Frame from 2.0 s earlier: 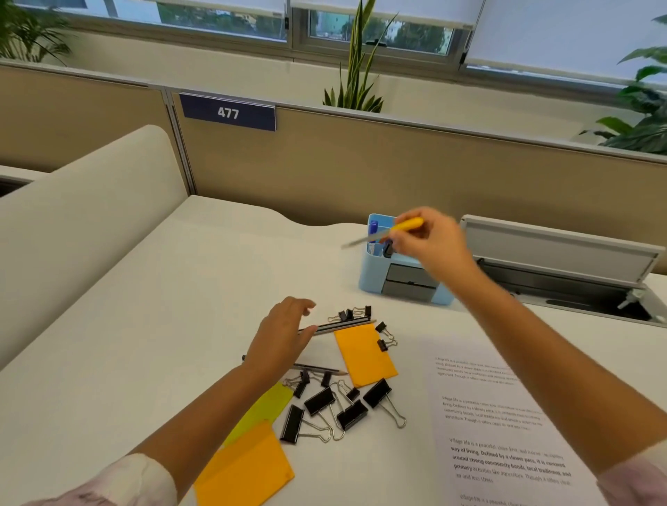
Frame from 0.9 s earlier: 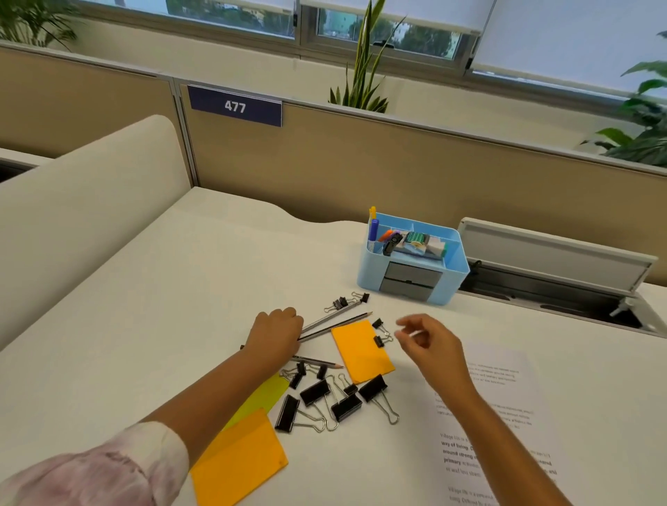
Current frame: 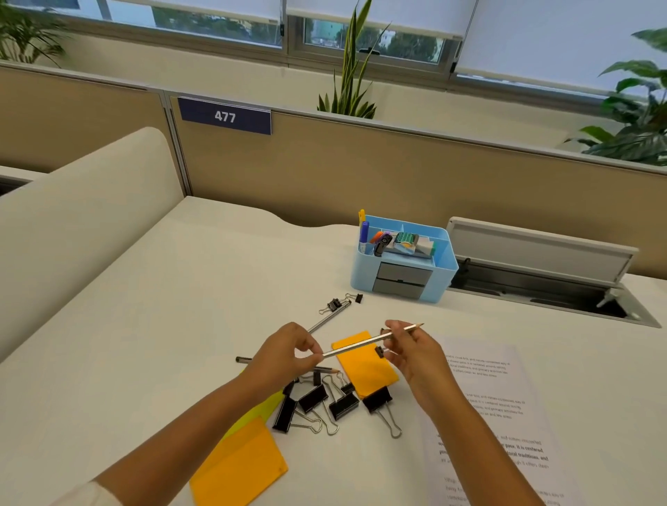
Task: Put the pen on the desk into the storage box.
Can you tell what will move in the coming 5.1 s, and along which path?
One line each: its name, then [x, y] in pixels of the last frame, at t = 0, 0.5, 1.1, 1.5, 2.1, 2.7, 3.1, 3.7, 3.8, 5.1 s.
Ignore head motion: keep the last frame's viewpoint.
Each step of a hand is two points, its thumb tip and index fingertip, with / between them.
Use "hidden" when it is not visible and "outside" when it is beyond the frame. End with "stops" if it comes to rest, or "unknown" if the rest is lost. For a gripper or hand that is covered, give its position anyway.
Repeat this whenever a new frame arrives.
striped pencil: [370, 340] [472, 252] [444, 264] [444, 264] [444, 264] hidden hidden hidden hidden hidden
striped pencil: [286, 365] [287, 365] [306, 356] [331, 344] [356, 304] [474, 262] [466, 263] [453, 267] stops
silver-gray pencil: [325, 319] [325, 319] [325, 319] [325, 319] [325, 319] [320, 326] [322, 325] [333, 327] [334, 324] [458, 264]
left hand: [322, 354]/[320, 353] [323, 356]/[327, 345] [341, 344]/[339, 339] [359, 346]/[359, 334] [370, 336]/[382, 333] [298, 339]/[290, 333] [296, 331]/[291, 332] [335, 308]/[331, 299] [346, 316]/[343, 307] [320, 344]/[318, 334]
right hand: [392, 323]/[384, 321] [490, 239]/[484, 242] [400, 302]/[399, 295] [362, 344]/[357, 338] [382, 343]/[375, 329] [491, 257]/[492, 249] [474, 253]/[486, 242] [368, 333]/[366, 313] [362, 324]/[362, 306] [473, 265]/[477, 259]

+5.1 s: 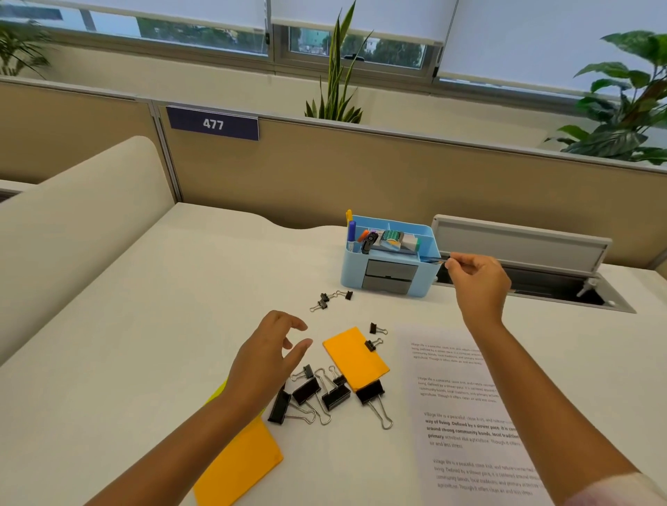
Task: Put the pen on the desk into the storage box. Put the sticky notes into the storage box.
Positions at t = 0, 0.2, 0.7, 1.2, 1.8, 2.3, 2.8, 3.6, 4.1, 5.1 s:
orange sticky note pad: [355, 358] [355, 358] [355, 358] [355, 358] [355, 358] [357, 352] [360, 351] [374, 354] [381, 354] [374, 207]
orange sticky note pad: [242, 460] [242, 460] [242, 460] [242, 460] [242, 460] [242, 460] [242, 460] [253, 448] [254, 444] [269, 335]
small black binder clip: [371, 345] [371, 345] [371, 345] [371, 345] [371, 345] [371, 345] [371, 345] [392, 342] [390, 347] [384, 357]
large black binder clip: [370, 391] [370, 391] [370, 391] [376, 387] [374, 389] [367, 391] [375, 414] stops
large black binder clip: [279, 407] [279, 407] [279, 407] [289, 417] [300, 415] stops
left hand: [310, 338]/[308, 328] [305, 349]/[303, 347] [260, 408]/[262, 407] [301, 433]/[290, 395] [309, 438]/[301, 397] [312, 439]/[300, 397] [305, 393]/[298, 385] [259, 447]/[223, 398] [249, 422]/[225, 419] [254, 339]/[251, 345]
right hand: [453, 258]/[457, 252] [453, 259]/[466, 245] [394, 382]/[398, 368] [385, 409]/[387, 395] [381, 407]/[388, 393] [359, 369]/[389, 356] [364, 374]/[392, 365] [396, 368]/[394, 376] [400, 371]/[404, 379] [389, 188]/[388, 190]

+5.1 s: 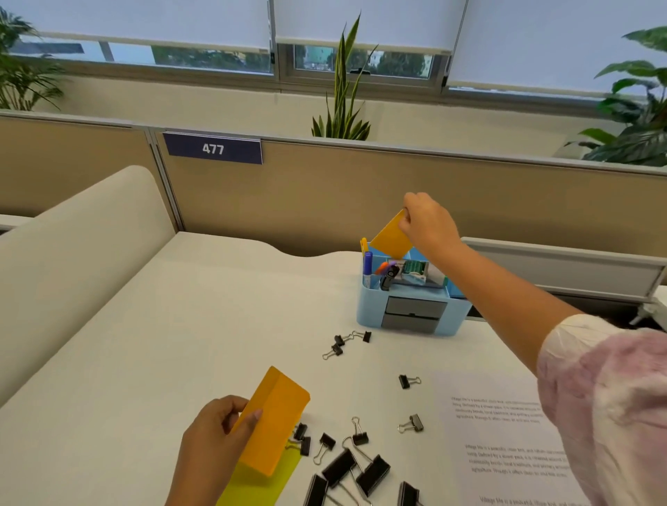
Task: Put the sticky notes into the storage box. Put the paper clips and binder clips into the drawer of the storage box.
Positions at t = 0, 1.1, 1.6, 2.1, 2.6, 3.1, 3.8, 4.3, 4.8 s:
orange sticky note pad: [394, 237] hidden hidden hidden [386, 252] stops
orange sticky note pad: [272, 419] [300, 381] [352, 259] [393, 243] [386, 248] stops
yellow-green sticky note pad: [261, 481] [261, 481] [261, 481] [260, 477] [260, 469] [326, 383] [390, 234] [384, 244] [384, 244]
left hand: [258, 406]/[254, 415] [281, 371]/[281, 377] [286, 390]/[270, 366] [269, 448]/[232, 424] [261, 435]/[247, 435] [305, 382]/[296, 377] [313, 366]/[316, 342] [302, 363]/[316, 347] [297, 365]/[314, 348]
right hand: [410, 214]/[409, 217] [335, 255]/[339, 256] [370, 240]/[361, 227] [410, 228]/[403, 226] [369, 296]/[364, 291] [342, 385]/[334, 389] [411, 224]/[404, 224] [407, 229]/[389, 213] [336, 364]/[333, 343]

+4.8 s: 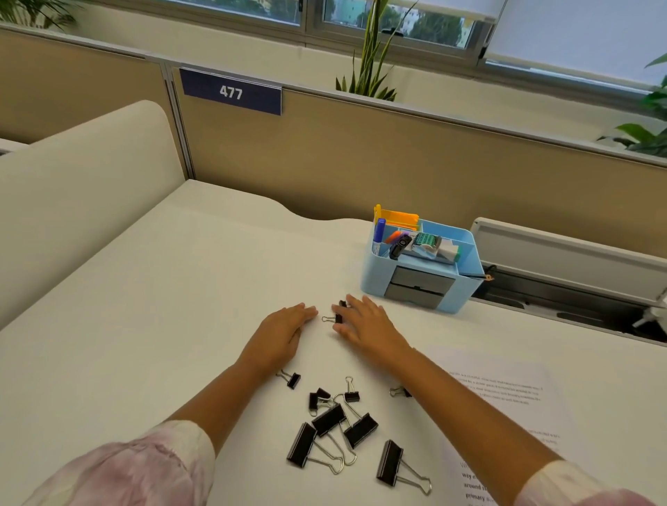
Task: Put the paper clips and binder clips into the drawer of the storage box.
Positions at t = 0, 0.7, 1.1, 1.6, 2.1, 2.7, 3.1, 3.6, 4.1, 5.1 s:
translucent gray drawer: [421, 281] [421, 281] [421, 281] [421, 281] [421, 281] [422, 279] [424, 279] [423, 291] [419, 311] [419, 304]
small black binder clip: [342, 305] [361, 378] [361, 379] [364, 383] stops
small black binder clip: [338, 318] [333, 352] stops
small black binder clip: [293, 381] hidden hidden [289, 396] [284, 391] [284, 384] stops
small black binder clip: [352, 396] [362, 409] [362, 412] [364, 413] [370, 407] stops
large black binder clip: [301, 444] [290, 460] stops
left hand: [297, 321]/[316, 307] [318, 416]/[325, 378] [316, 414]/[321, 377] [295, 404]/[288, 394] [296, 395]/[285, 393] [288, 396]/[284, 379] [293, 395]/[284, 382] [290, 396]/[284, 384] [291, 397]/[283, 386] [280, 399]/[278, 386]
right hand: [336, 325]/[334, 305] [349, 409]/[351, 370] [349, 415]/[351, 372] [353, 411]/[352, 375] [410, 319]/[400, 316] [412, 289]/[408, 285] [412, 287]/[407, 283] [411, 304]/[407, 303] [405, 335]/[404, 335] [398, 356]/[393, 338]

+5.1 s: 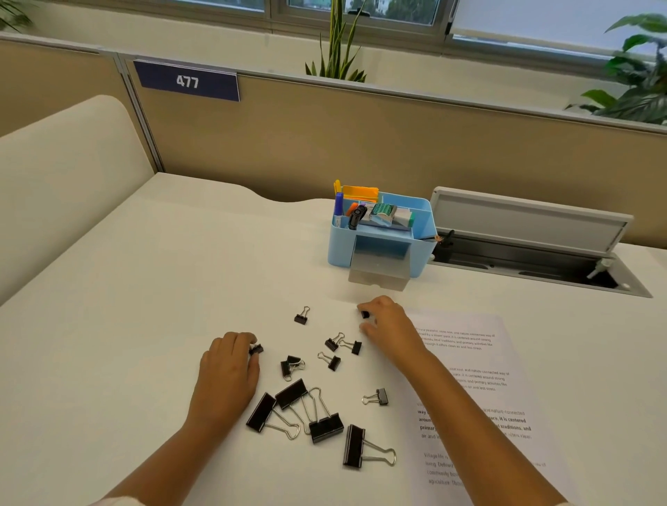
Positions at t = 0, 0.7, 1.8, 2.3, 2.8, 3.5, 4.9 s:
small black binder clip: [366, 314] [377, 279] hidden hidden hidden hidden hidden
small black binder clip: [381, 396] [381, 396] [382, 396] [387, 338] [376, 270] hidden hidden
small black binder clip: [355, 347] [355, 347] [355, 347] [355, 347] [355, 347] [356, 348] [380, 252]
left hand: [250, 362]/[249, 352] [252, 362]/[255, 347] [308, 289]/[303, 276] [315, 318]/[296, 304] [305, 310]/[299, 313] [307, 320]/[299, 314] [321, 355]/[314, 339]
right hand: [362, 318]/[358, 303] [368, 281]/[372, 272] [384, 399]/[379, 366] [384, 346]/[384, 331] [373, 285]/[379, 264] [352, 354]/[354, 341] [381, 253]/[394, 237]

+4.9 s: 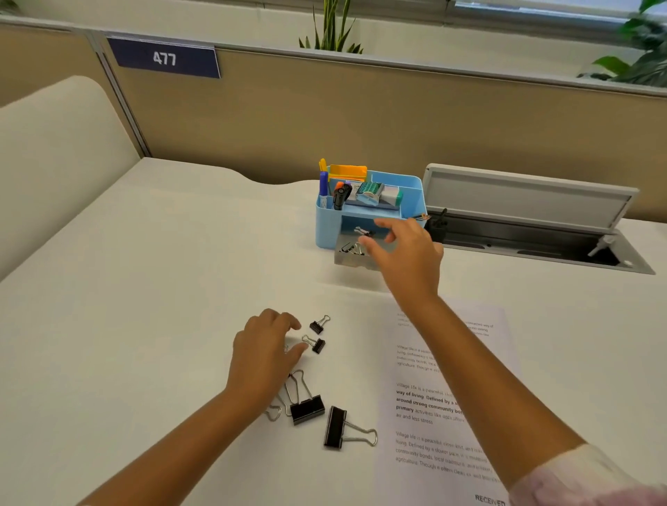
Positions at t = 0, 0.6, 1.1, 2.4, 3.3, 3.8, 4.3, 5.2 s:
translucent gray drawer: [357, 249] [357, 249] [357, 249] [357, 249] [357, 249] [357, 249] [357, 249] [359, 236]
small black binder clip: [317, 327] [317, 327] [340, 295] hidden hidden hidden hidden hidden
small black binder clip: [269, 351] [269, 351] [269, 351] [269, 351] [277, 338] [355, 236] hidden hidden
small black binder clip: [279, 345] [279, 345] [279, 345] [279, 345] [330, 338] [332, 347] [345, 311] hidden
left hand: [304, 338]/[297, 322] [319, 348]/[317, 338] [314, 352]/[312, 345] [300, 278]/[299, 267] [289, 339]/[277, 336] [360, 221]/[341, 208] [240, 310]/[230, 292] [248, 309]/[230, 288]
right hand: [363, 232]/[377, 216] [330, 331]/[310, 310] [334, 299]/[333, 283] [318, 340]/[297, 330] [326, 349]/[320, 323] [334, 348]/[322, 335] [342, 312]/[337, 305] [349, 254]/[355, 245]

